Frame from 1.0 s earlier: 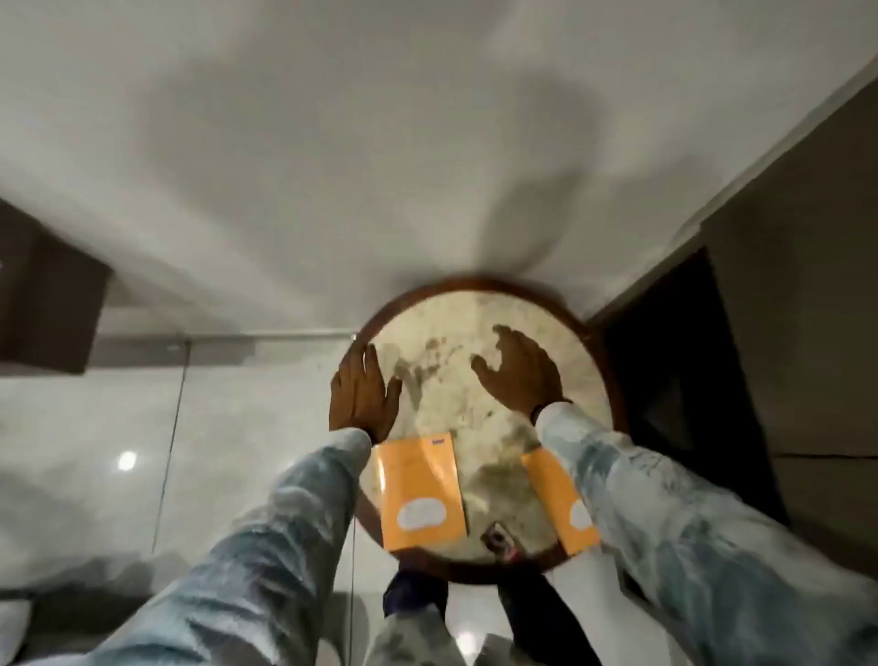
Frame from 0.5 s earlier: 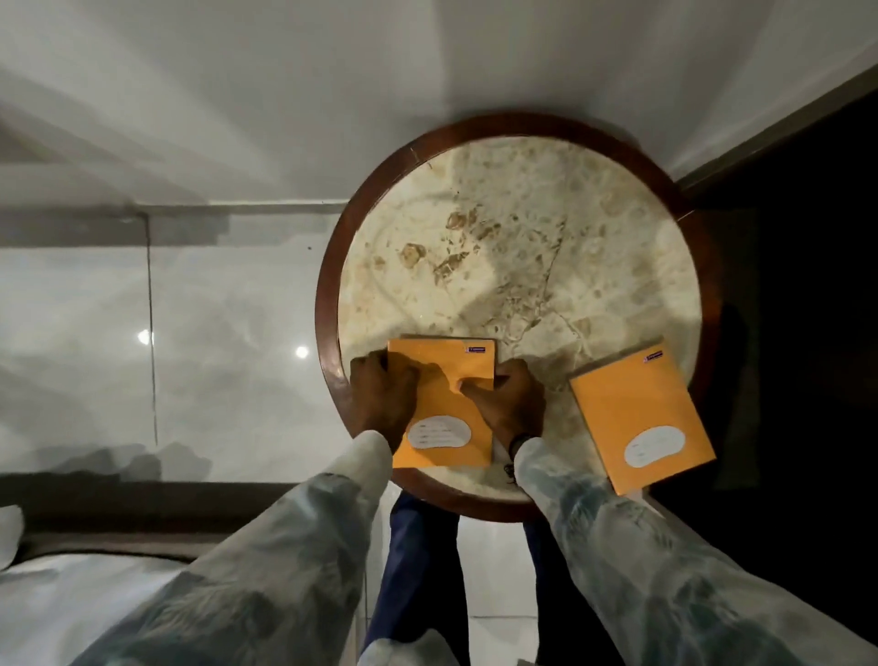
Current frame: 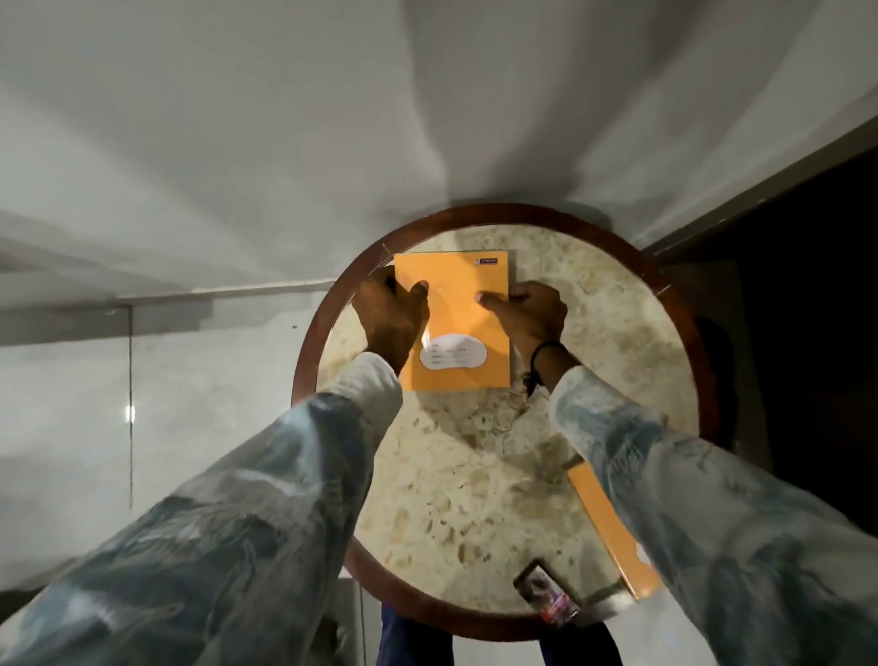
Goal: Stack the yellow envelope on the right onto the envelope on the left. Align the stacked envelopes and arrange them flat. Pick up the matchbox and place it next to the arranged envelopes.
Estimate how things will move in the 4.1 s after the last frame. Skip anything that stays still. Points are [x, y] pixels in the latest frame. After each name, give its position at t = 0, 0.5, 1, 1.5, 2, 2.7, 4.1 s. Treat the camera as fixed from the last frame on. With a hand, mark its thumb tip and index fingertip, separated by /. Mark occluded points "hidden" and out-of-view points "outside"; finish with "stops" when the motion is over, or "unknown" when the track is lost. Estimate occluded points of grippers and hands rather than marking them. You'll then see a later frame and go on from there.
yellow envelope with white label: [454, 320] [464, 328] [464, 328] [464, 328] [466, 298] hidden hidden
yellow envelope with white label: [624, 525] [648, 511] [636, 464] [460, 318] [463, 312] [448, 317] [449, 318]
small printed matchbox: [547, 593] [547, 593] [547, 593] [547, 593] [547, 593] [547, 593] [565, 309]
left hand: [426, 282]/[415, 288] [581, 503]/[552, 491] [606, 455]/[588, 457] [415, 321]/[404, 323] [442, 318]/[415, 302] [424, 332]/[394, 323] [474, 350]/[453, 294]
right hand: [477, 297]/[498, 308] [656, 480]/[692, 453] [647, 482]/[676, 473] [485, 355]/[512, 363] [495, 303]/[504, 295] [483, 310]/[501, 315] [546, 318]/[591, 289]

